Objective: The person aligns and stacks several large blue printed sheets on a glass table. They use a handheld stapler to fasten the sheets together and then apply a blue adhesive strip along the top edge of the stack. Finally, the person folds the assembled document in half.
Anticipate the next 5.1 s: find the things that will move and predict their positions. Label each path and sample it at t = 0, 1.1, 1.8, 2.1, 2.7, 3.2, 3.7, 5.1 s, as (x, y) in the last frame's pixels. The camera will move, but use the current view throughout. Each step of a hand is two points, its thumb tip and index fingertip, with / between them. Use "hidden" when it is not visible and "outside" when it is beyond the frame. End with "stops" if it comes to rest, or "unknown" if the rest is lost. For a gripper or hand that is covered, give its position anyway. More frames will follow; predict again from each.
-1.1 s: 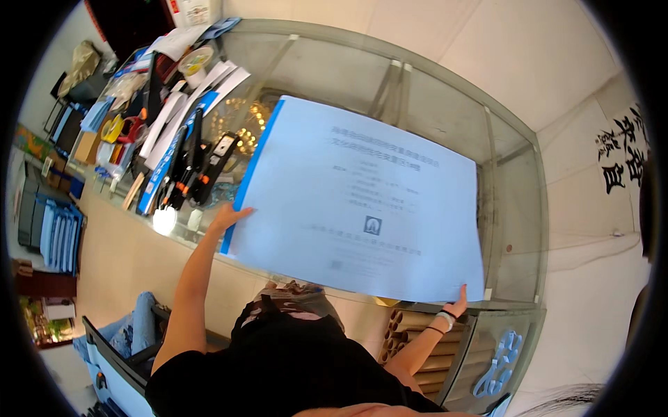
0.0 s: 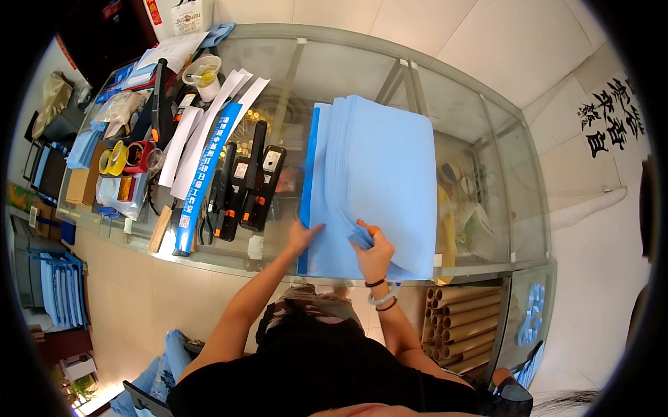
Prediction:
large blue bound document: (371, 188) (357, 196) (352, 187) (354, 187) (346, 261) (285, 341) (129, 311) (39, 298)
left hand: (321, 226)/(313, 224) (319, 214)/(318, 219) (322, 188)/(302, 190) (328, 195)/(306, 191) (319, 276)/(299, 267) (257, 370)/(236, 349) (151, 356)/(146, 348) (48, 314)/(53, 322)
right hand: (353, 240)/(362, 227) (414, 219)/(424, 205) (397, 183)/(399, 177) (391, 190)/(392, 184) (403, 260)/(403, 249) (378, 350)/(381, 323) (165, 299)/(162, 272) (32, 278)/(33, 275)

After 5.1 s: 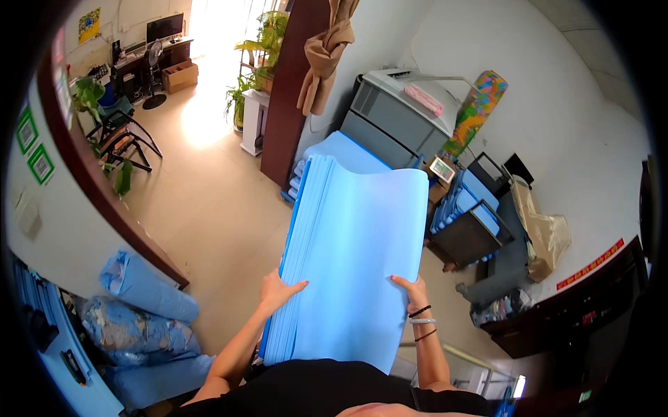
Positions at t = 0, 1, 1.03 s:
large blue bound document: (350, 266) (358, 143) (357, 148)
left hand: (305, 284)/(289, 271) (353, 161)/(341, 165) (354, 165)/(343, 171)
right hand: (394, 279)/(397, 270) (374, 131)/(372, 133) (373, 135)/(370, 136)

